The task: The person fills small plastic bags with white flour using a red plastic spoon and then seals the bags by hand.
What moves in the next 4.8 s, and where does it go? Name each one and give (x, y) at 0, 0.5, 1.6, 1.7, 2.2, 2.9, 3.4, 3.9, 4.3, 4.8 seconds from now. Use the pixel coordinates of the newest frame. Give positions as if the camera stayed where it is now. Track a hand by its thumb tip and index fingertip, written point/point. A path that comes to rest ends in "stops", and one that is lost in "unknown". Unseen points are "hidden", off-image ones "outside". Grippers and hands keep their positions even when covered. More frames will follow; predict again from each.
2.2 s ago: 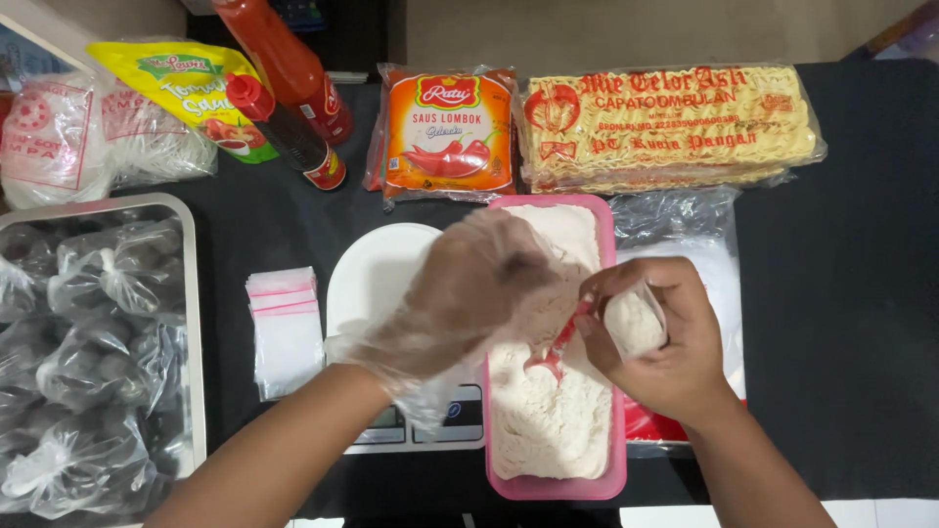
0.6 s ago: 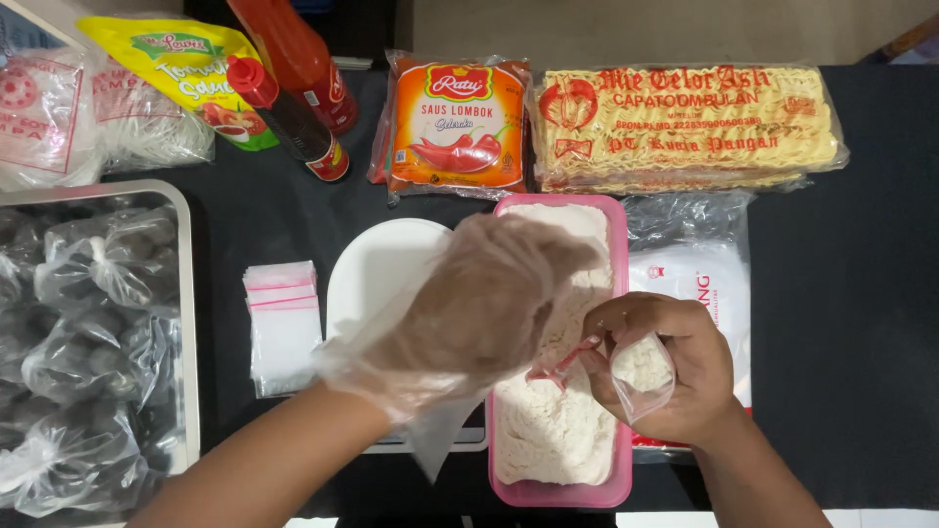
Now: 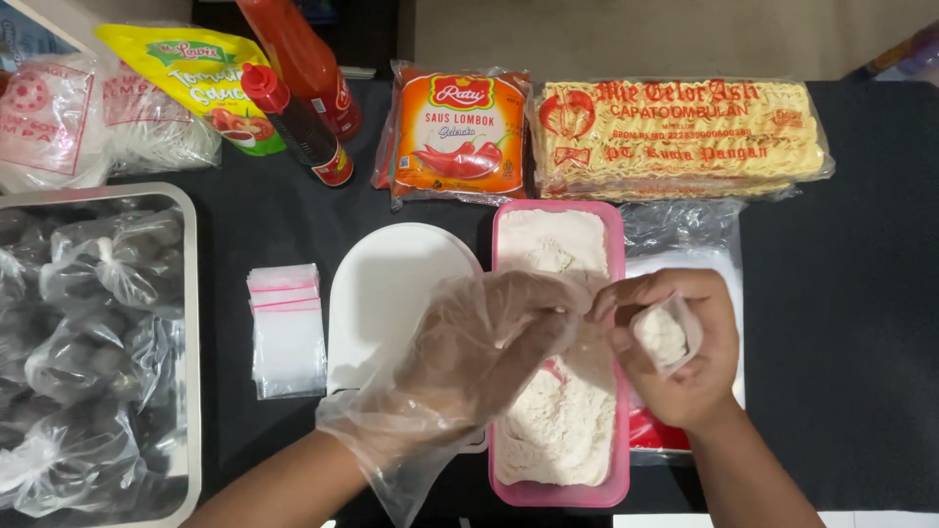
red plastic spoon: (559, 358) hidden (568, 320) (570, 321) (567, 331) (559, 336) (561, 335) (560, 334) (567, 330) hidden
small zip bag filled with flour: (663, 336) (686, 316) (670, 354) (673, 352) (667, 370) (670, 365) (671, 363) (669, 363) (672, 356) (656, 330)
left hand: (571, 320)/(593, 316) (558, 413)/(600, 368) (576, 335)/(591, 308) (576, 337)/(592, 302) (565, 380)/(546, 400) (571, 380)/(558, 388) (568, 381)/(561, 380) (563, 373)/(553, 386) (572, 369)/(557, 352) (564, 391)/(617, 349)
right hand: (612, 330)/(644, 301) (639, 320)/(664, 275) (590, 336)/(651, 305) (588, 327)/(650, 301) (585, 332)/(638, 325) (593, 331)/(657, 317) (593, 328)/(656, 313) (593, 328)/(656, 312) (597, 324)/(657, 304) (590, 336)/(642, 280)

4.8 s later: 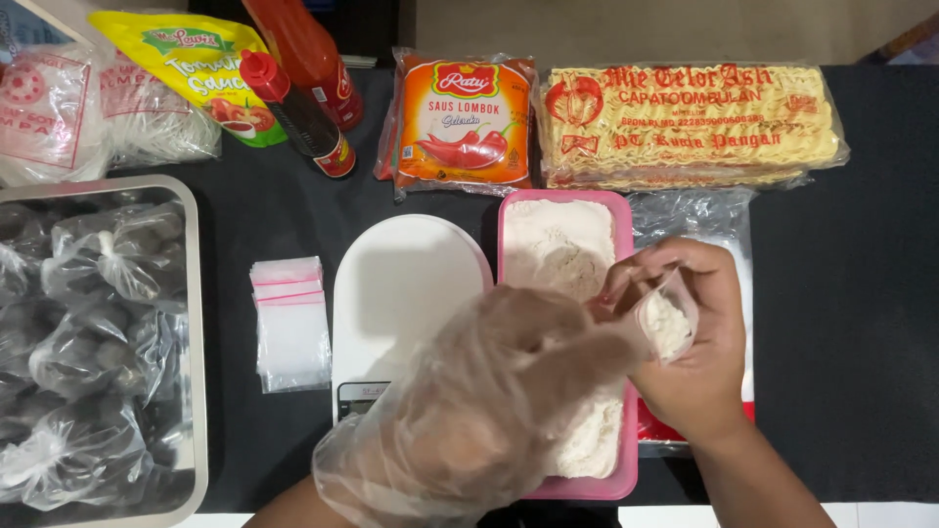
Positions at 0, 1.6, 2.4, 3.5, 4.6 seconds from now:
small zip bag filled with flour: (665, 321) (636, 413) (616, 416) (577, 410) (572, 426)
left hand: (572, 383)/(626, 340) (606, 414)/(609, 417) (584, 421)/(592, 400) (561, 406)/(494, 419) (529, 438)/(545, 419)
right hand: (597, 328)/(650, 270) (569, 433)/(621, 369) (653, 423)/(654, 403) (634, 431)/(628, 410) (726, 460)/(657, 467)

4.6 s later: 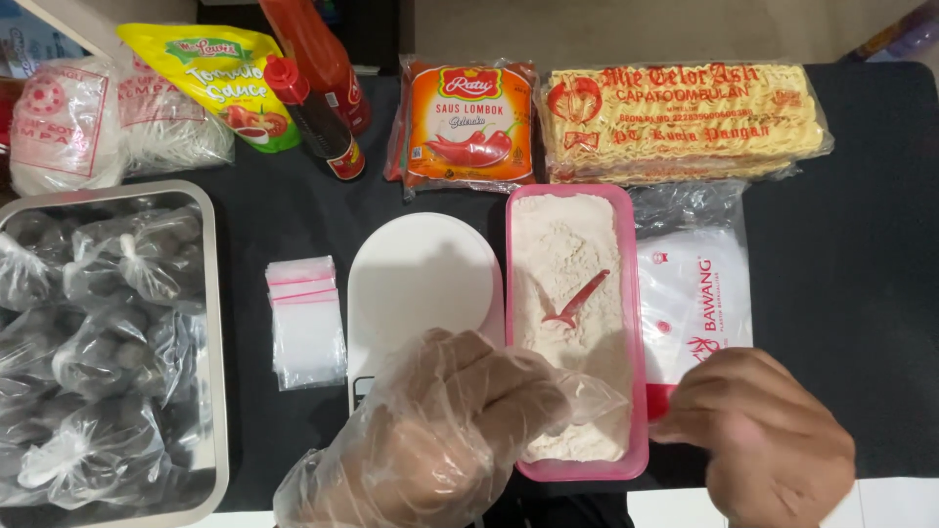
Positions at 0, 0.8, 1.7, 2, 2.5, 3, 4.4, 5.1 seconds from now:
left hand: (549, 412)/(564, 392) (556, 405)/(570, 399) (572, 396)/(577, 392) (572, 398)/(575, 325) (547, 387)/(590, 371) (566, 375)/(571, 371) (542, 396)/(555, 380) (558, 378)/(573, 364)
right hand: (738, 417)/(671, 436) (652, 371)/(642, 371) (631, 378)/(630, 377) (635, 380)/(633, 381) (638, 381)/(636, 381) (627, 379)/(625, 376) stops

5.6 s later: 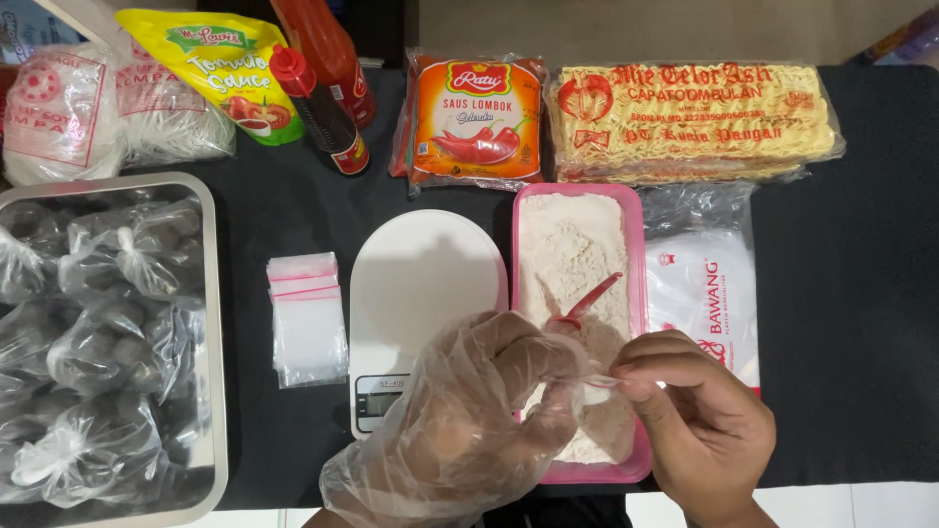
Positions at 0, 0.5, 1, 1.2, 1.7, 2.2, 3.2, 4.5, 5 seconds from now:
small zip bag filled with flour: (594, 387) (586, 392) (582, 406) (590, 411) (602, 439) (636, 443) (631, 439) (355, 289) (271, 206)
left hand: (563, 388)/(578, 368) (571, 387)/(581, 369) (564, 397)/(590, 376) (557, 407)/(587, 388) (579, 437)/(588, 416) (620, 438)/(615, 436) (624, 425)/(618, 434) (315, 265)/(340, 263) (242, 168)/(241, 199)
right hand: (625, 381)/(622, 378) (606, 385)/(601, 380) (595, 399)/(606, 396) (593, 406)/(605, 401) (600, 452)/(576, 383) (593, 476)/(621, 370) (605, 463)/(578, 444) (637, 401)/(621, 382) (638, 390)/(622, 378)

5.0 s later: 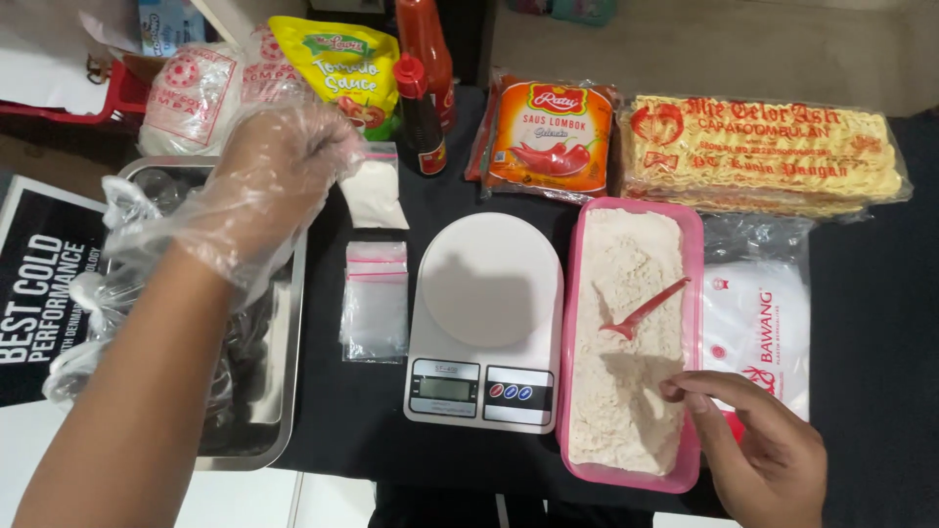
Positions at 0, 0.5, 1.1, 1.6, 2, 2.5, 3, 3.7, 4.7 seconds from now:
left hand: (356, 152)/(354, 177) (342, 151)/(349, 171) (364, 161)/(376, 150) (366, 163)/(361, 168) (450, 283)/(464, 277) (559, 386)/(535, 408) (524, 400)/(534, 389) (390, 360)/(376, 323) (385, 345)/(390, 336)
right hand: (692, 396)/(676, 384) (691, 393)/(680, 381) (694, 389)/(681, 376) (722, 382)/(713, 369) (770, 350)/(756, 343) (755, 348)/(741, 338) (735, 357)/(724, 350) (739, 370)/(730, 360) (738, 369)/(732, 359)

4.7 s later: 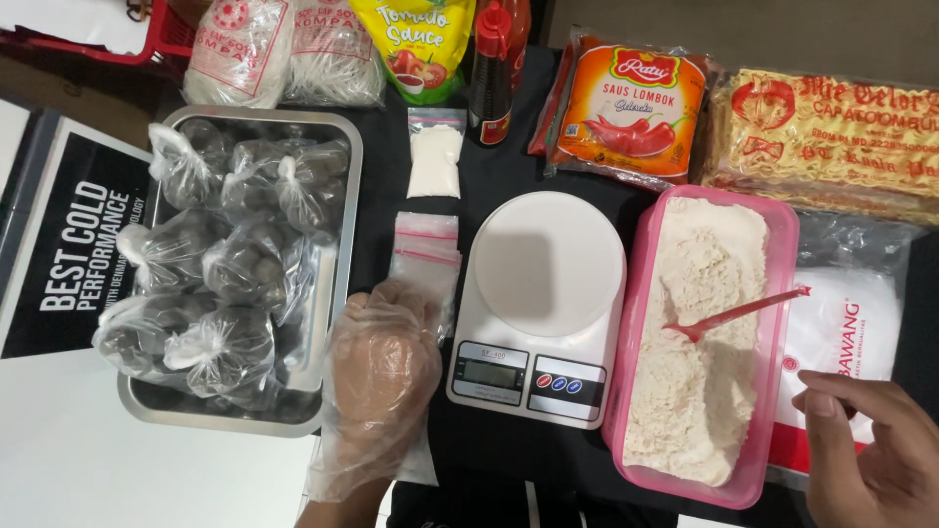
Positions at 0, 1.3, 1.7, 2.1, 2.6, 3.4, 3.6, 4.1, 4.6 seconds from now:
small empty zip bag: (421, 286) (513, 322) (677, 418) (724, 422) (742, 423) (745, 410) (742, 412) (740, 422) (752, 408)
left hand: (427, 325)/(432, 315) (523, 356)/(515, 351) (640, 433)/(646, 426) (700, 428)/(710, 415) (738, 417)/(739, 417) (684, 413)/(705, 409) (709, 418)/(720, 405) (712, 420)/(727, 415) (717, 417)/(721, 406)
right hand: (815, 388)/(809, 377) (736, 425)/(716, 414) (726, 429)/(702, 396) (762, 421)/(759, 429) (797, 414)/(779, 411) (698, 427)/(787, 352) (699, 427)/(780, 351) (698, 442)/(758, 359) (785, 440)/(810, 437)

